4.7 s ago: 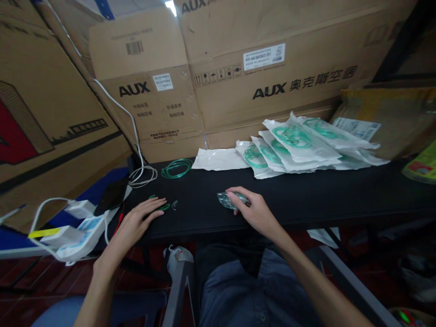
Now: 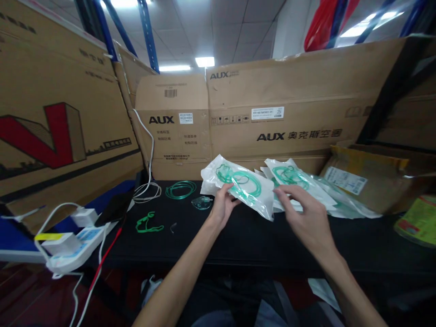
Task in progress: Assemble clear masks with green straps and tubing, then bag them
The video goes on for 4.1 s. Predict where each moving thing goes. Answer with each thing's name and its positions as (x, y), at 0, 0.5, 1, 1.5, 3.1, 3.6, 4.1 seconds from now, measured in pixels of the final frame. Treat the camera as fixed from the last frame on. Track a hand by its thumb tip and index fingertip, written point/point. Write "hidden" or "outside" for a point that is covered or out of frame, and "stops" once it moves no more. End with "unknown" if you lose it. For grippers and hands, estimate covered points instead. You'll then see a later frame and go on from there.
coil of green tubing: (245, 183) (246, 183) (246, 187) (245, 187) (248, 202) (245, 207) (296, 218)
clear oxygen mask: (225, 174) (231, 169) (230, 173) (230, 174) (235, 184) (232, 188) (249, 214)
green elastic strap: hidden hidden hidden hidden (236, 183) (233, 187) (259, 223)
left hand: (234, 183)/(236, 180) (226, 177)/(233, 173) (223, 179)/(228, 176) (222, 180)/(227, 177) (220, 176)/(226, 174) unknown
right hand: (275, 193)/(272, 194) (263, 204)/(264, 204) (263, 208)/(268, 211) (268, 207)/(264, 213) (246, 211)/(245, 206) (239, 211)/(238, 210) (293, 221)/(284, 216)

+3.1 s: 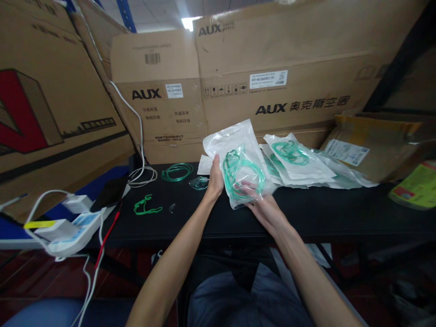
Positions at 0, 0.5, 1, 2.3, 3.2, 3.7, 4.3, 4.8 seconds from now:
white and clear plastic pouch: (238, 162) hidden hidden (222, 164) stops
coil of green tubing: (246, 179) (243, 184) (295, 192) (301, 194) (286, 198) (256, 201) (243, 201) (244, 205)
clear oxygen mask: (232, 162) (230, 166) (248, 190) (251, 192) (246, 192) (226, 207) (215, 210) (209, 205)
green elastic strap: (234, 161) (231, 164) (257, 198) (262, 200) (254, 203) (233, 221) (224, 226) (220, 226)
right hand: (244, 187)/(243, 183) (237, 188)/(236, 187) (291, 194)/(283, 190) (298, 195)/(291, 192) (284, 196)/(278, 194) (256, 193)/(255, 198) (228, 213)/(226, 211) (229, 212)/(226, 213)

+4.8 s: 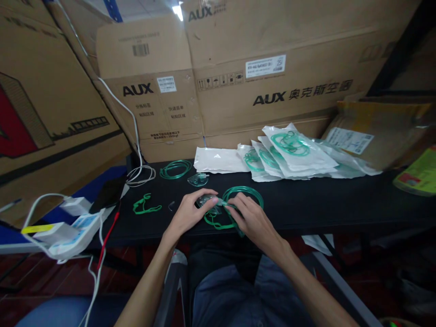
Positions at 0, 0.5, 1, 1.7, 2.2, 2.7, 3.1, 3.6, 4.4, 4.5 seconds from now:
coil of green tubing: (243, 200) (244, 199) (243, 199) (245, 193) (245, 191) (248, 189) (254, 190) (253, 190) (251, 186) (250, 185)
clear oxygen mask: (208, 202) (208, 204) (208, 206) (199, 199) (202, 201) (202, 206) stops
green elastic strap: (219, 223) (220, 224) (222, 226) (217, 216) (220, 208) (230, 207) stops
left hand: (217, 200)/(218, 197) (220, 208)/(222, 205) (219, 210)/(221, 206) (211, 200)/(212, 199) (212, 198)/(217, 195) (230, 208)/(234, 204) (235, 206)/(240, 195) (241, 203)/(240, 198) (248, 191)/(249, 184) (246, 189)/(250, 183)
right hand: (228, 208)/(225, 209) (226, 209)/(228, 214) (228, 207)/(230, 216) (230, 203)/(232, 209) (239, 200)/(232, 199) (247, 196)/(243, 197) (247, 197)/(244, 197) (249, 195)/(246, 197) (256, 194)/(247, 184) (256, 192)/(248, 181)

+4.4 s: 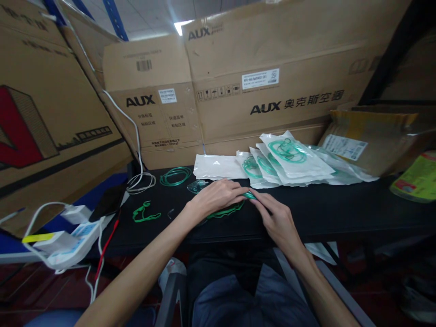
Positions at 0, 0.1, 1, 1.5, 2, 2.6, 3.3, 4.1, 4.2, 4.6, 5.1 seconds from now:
coil of green tubing: (248, 193) (247, 193) (181, 155) (175, 174) (178, 174) stops
clear oxygen mask: (201, 213) (201, 213) (201, 213) (201, 213) (201, 213) (205, 213) (231, 196) (235, 205) (235, 208) (236, 208) (240, 207)
left hand: (246, 199)/(247, 192) (244, 197)/(248, 190) (171, 155)/(172, 161) (166, 176)/(161, 174) (172, 173)/(167, 171) (205, 211)/(203, 203) (224, 203)/(220, 187) (226, 205)/(230, 206) (226, 206)/(232, 206) (229, 209)/(231, 210) (225, 203)/(227, 206)
right hand: (254, 202)/(245, 191) (254, 200)/(245, 189) (280, 191)/(274, 186) (274, 193)/(269, 188) (272, 195)/(266, 191) (230, 210)/(223, 210) (230, 201)/(236, 194) (229, 214)/(225, 187) (228, 215)/(224, 189) (231, 214)/(228, 199) (234, 212)/(236, 203)

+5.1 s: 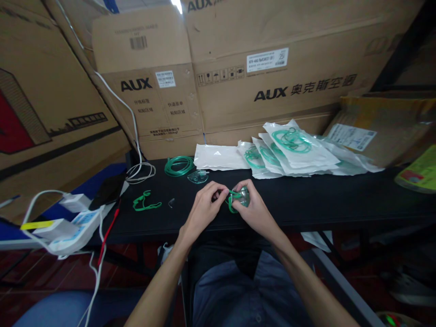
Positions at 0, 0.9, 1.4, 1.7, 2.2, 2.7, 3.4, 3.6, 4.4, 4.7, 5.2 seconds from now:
green elastic strap: (232, 201) (230, 206) (230, 200) (232, 198) (229, 197) (228, 197) (227, 200) (227, 211) (146, 184) (150, 197) (160, 194)
left hand: (227, 192)/(228, 195) (230, 195)/(232, 197) (228, 191)/(227, 197) (234, 199)/(232, 203) (230, 201)/(230, 205) (228, 200)/(229, 205) (227, 204)/(225, 213) (228, 211)/(222, 220) (140, 167)/(142, 174) (140, 192)/(141, 193) (164, 199)/(167, 191)
right hand: (236, 201)/(238, 192) (235, 203)/(237, 194) (239, 197)/(243, 189) (237, 196)/(243, 188) (236, 200)/(239, 191) (236, 199)/(238, 191) (236, 199)/(239, 191) (242, 194)/(245, 187) (242, 193)/(245, 185) (240, 194)/(243, 184) (236, 195)/(241, 178)

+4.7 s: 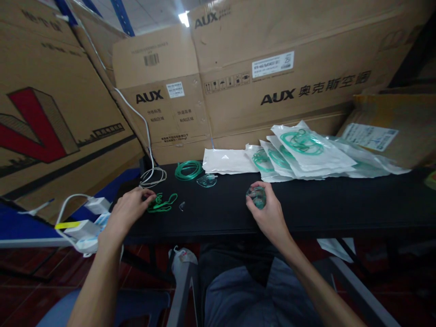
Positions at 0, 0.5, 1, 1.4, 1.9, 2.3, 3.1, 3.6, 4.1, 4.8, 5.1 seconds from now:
clear oxygen mask: (256, 196) (253, 195) (250, 197) (249, 197) (247, 198) (248, 200) (245, 196) (246, 195) (246, 196) stops
green elastic strap: (162, 201) (172, 198) (172, 199) (165, 198) (163, 196) (163, 203) stops
left hand: (154, 196)/(154, 197) (176, 202)/(178, 195) (180, 197)/(169, 183) (170, 199)/(165, 187) (177, 191)/(175, 184) (248, 190)/(250, 202) (240, 195)/(240, 196) (243, 197)/(242, 199) (242, 196)/(243, 198) (240, 192)/(237, 204) (238, 192)/(236, 205)
right hand: (249, 198)/(252, 188) (245, 199)/(250, 182) (244, 201)/(246, 188) (243, 202)/(244, 188) (244, 203)/(241, 188) (243, 205)/(240, 192) (244, 198)/(240, 190) stops

